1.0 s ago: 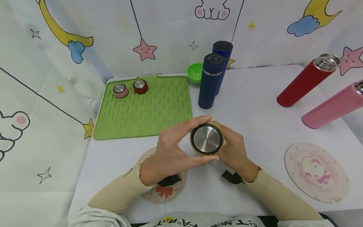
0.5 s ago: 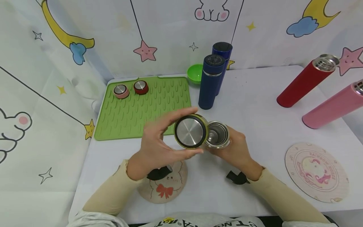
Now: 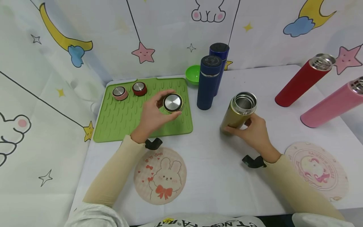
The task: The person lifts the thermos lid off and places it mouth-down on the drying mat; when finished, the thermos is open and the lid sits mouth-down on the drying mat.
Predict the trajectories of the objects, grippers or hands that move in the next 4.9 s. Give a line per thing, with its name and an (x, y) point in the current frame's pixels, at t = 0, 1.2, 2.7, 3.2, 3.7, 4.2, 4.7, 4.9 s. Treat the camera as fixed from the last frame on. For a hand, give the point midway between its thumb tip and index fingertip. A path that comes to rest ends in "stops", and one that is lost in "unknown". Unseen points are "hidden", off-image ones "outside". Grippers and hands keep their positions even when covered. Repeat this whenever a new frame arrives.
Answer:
gold thermos body: (237, 114) (276, 80) stops
gold lid with steel top: (172, 103) (163, 86) stops
matte navy thermos body: (207, 89) (207, 89) (207, 89) (207, 89) (207, 89) (206, 89) (205, 113) (204, 127)
navy lid with printed top: (211, 65) (211, 65) (211, 65) (211, 65) (211, 65) (210, 66) (208, 93) (206, 112)
left hand: (179, 102) (165, 83) (173, 104) (180, 136) (186, 147) (186, 147) (184, 138) (188, 129)
right hand: (233, 120) (272, 83) (247, 106) (217, 94) (208, 89) (206, 88) (204, 111) (202, 127)

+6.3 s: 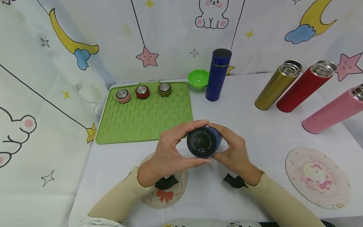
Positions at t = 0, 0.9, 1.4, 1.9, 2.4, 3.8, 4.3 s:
matte navy thermos body: (213, 141) (205, 163) (212, 141) (206, 153) (205, 167) (208, 142) (223, 134)
navy lid with printed top: (202, 143) (205, 169) (199, 142) (202, 154) (204, 175) (184, 136) (159, 120)
left hand: (210, 144) (210, 169) (203, 143) (209, 154) (210, 175) (189, 136) (162, 118)
right hand: (208, 138) (200, 160) (205, 140) (202, 151) (199, 161) (208, 140) (220, 136)

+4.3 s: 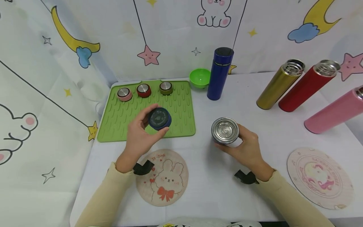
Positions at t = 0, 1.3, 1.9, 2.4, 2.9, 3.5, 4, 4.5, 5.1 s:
matte navy thermos body: (225, 133) (280, 108) (300, 106) stops
navy lid with printed top: (160, 119) (123, 111) stops
left hand: (164, 117) (126, 108) (126, 109) (126, 109) (125, 108) (163, 128) (186, 147) (186, 146) (184, 144)
right hand: (222, 135) (278, 109) (299, 105) (299, 106) (304, 118) (270, 127) (238, 94) (219, 76) (218, 78)

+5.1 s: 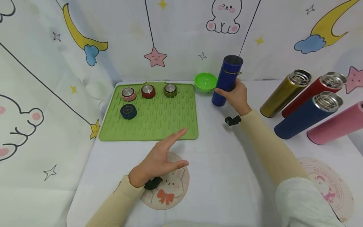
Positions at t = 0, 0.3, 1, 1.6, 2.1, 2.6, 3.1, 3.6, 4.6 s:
glossy royal blue thermos body: (224, 88) (229, 100) (218, 140) (214, 169) (220, 144) (213, 169) (212, 173) (219, 143) (211, 171)
royal blue lid with black top: (232, 64) (238, 77) (230, 131) (214, 177) (211, 149) (214, 174) (212, 182) (210, 151) (212, 178)
left hand: (188, 147) (187, 147) (207, 142) (221, 178) (217, 151) (219, 177) (217, 183) (215, 153) (218, 178)
right hand: (223, 83) (228, 96) (219, 139) (208, 167) (215, 144) (206, 165) (204, 165) (212, 143) (204, 167)

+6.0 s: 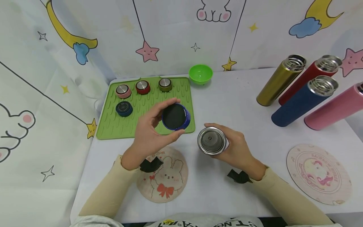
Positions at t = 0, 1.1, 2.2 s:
glossy royal blue thermos body: (212, 141) (243, 106) (258, 96)
royal blue lid with black top: (176, 117) (159, 101) (159, 100)
left hand: (180, 117) (163, 99) (161, 98)
right hand: (207, 139) (240, 107) (255, 96)

